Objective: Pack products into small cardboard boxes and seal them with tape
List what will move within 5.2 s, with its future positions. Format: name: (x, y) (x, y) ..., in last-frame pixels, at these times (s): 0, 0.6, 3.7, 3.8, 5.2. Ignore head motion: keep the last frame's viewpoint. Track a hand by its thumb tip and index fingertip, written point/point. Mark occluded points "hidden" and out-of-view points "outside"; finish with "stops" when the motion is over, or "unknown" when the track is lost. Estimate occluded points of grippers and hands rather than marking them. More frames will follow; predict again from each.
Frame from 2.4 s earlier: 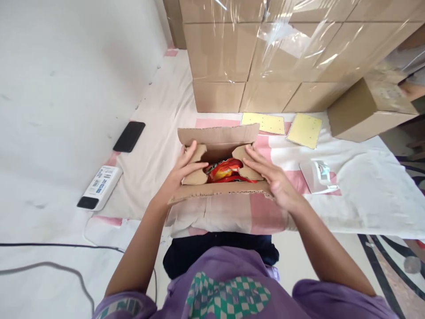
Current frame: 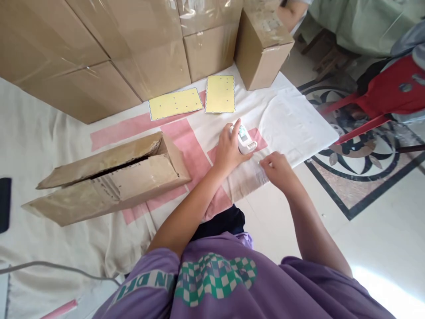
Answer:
small cardboard box: hidden hidden (71, 195) (105, 204) hidden
strip of clear tape: (258, 159) (92, 224) hidden hidden hidden
left hand: (252, 153)/(241, 119) (80, 211)/(83, 215) (6, 234)/outside (69, 233)/(32, 176) unknown
right hand: (257, 157)/(266, 168) (160, 171)/(155, 146) (86, 186)/(52, 112) (117, 198)/(100, 142) unknown

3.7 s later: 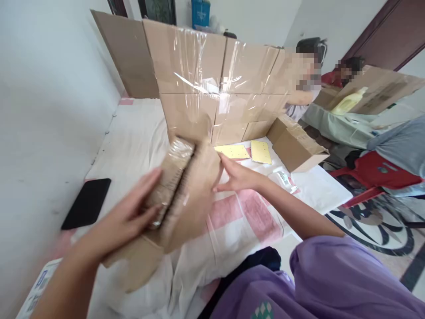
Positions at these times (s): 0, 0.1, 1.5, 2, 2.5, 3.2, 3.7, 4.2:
small cardboard box: (178, 199) (195, 213) hidden hidden hidden (223, 187) (207, 189) (207, 189)
white snack packet: hidden hidden hidden (111, 158) (231, 190) hidden hidden hidden
left hand: (162, 213)/(163, 172) (189, 226)/(189, 178) unknown
right hand: (213, 191)/(209, 148) (226, 204)/(218, 166) unknown

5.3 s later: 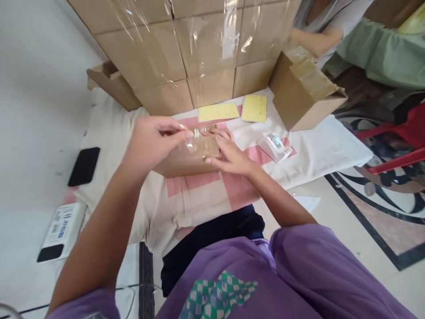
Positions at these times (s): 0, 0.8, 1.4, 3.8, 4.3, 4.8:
small cardboard box: (189, 152) (189, 152) (335, 148) (336, 118) stops
small cardboard box: (113, 85) (113, 85) (113, 85) hidden hidden (196, 155)
left hand: (189, 136)/(188, 138) (194, 137)/(184, 119) (266, 175)/(276, 163) unknown
right hand: (206, 156)/(198, 130) (202, 166)/(216, 122) (315, 184)/(422, 165) unknown

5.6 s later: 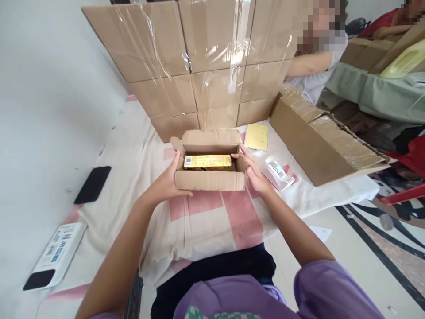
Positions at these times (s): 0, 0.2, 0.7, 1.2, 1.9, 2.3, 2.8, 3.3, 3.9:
small cardboard box: (209, 165) (208, 161) (211, 164) (213, 156) (208, 156) stops
strip of clear tape: hidden hidden hidden hidden hidden (292, 192) (274, 184) (216, 146) (222, 147)
left hand: (189, 192)/(175, 146) (184, 160)/(166, 135) (197, 164)/(188, 135) (194, 167)/(192, 153) (282, 188)/(284, 161) (282, 188)/(283, 162) (273, 181)/(270, 185) (213, 144)/(206, 151) (220, 148)/(216, 137)
right hand: (242, 167)/(231, 156) (228, 161)/(226, 144) (228, 157)/(226, 143) (244, 153)/(236, 146) (284, 171)/(289, 178) (292, 192)/(307, 196) (277, 182)/(277, 188) (230, 143)/(231, 137) (231, 158)/(229, 135)

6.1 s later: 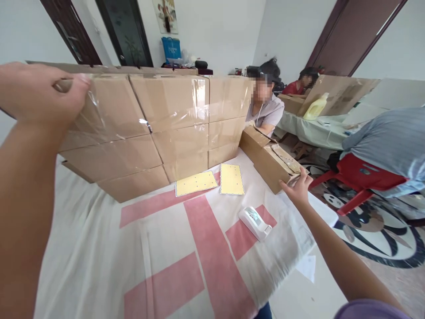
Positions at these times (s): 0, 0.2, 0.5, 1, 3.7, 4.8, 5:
small cardboard box: (82, 173) (82, 173) (82, 173) (67, 163) (159, 238) (177, 238) (177, 236)
right hand: (276, 180)/(299, 167) (280, 180)/(307, 167) (251, 172)/(268, 150) (164, 251)/(154, 228) (182, 259)/(195, 209) (205, 216)/(203, 194) (207, 219)/(202, 206)

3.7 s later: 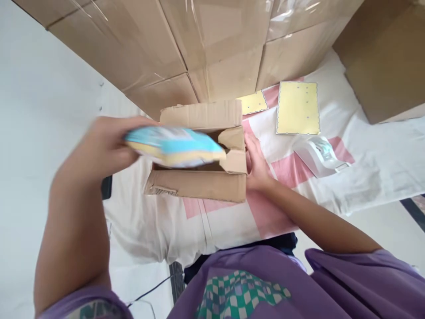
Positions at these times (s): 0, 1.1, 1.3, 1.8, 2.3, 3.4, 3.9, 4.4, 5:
small cardboard box: (201, 159) (221, 163) (222, 161) (220, 157) (220, 157) (220, 157) (220, 159) (221, 158) (233, 169)
strip of clear tape: hidden hidden hidden hidden (364, 161) (240, 178) (243, 137) (242, 138) hidden
right hand: (226, 180)/(242, 132) (257, 140)/(258, 108) (262, 144)/(254, 127) (351, 151)/(341, 158) (363, 156)/(368, 166) (278, 154)/(263, 130) (255, 149)/(240, 134) (255, 157)/(246, 120) (270, 197)/(281, 132)

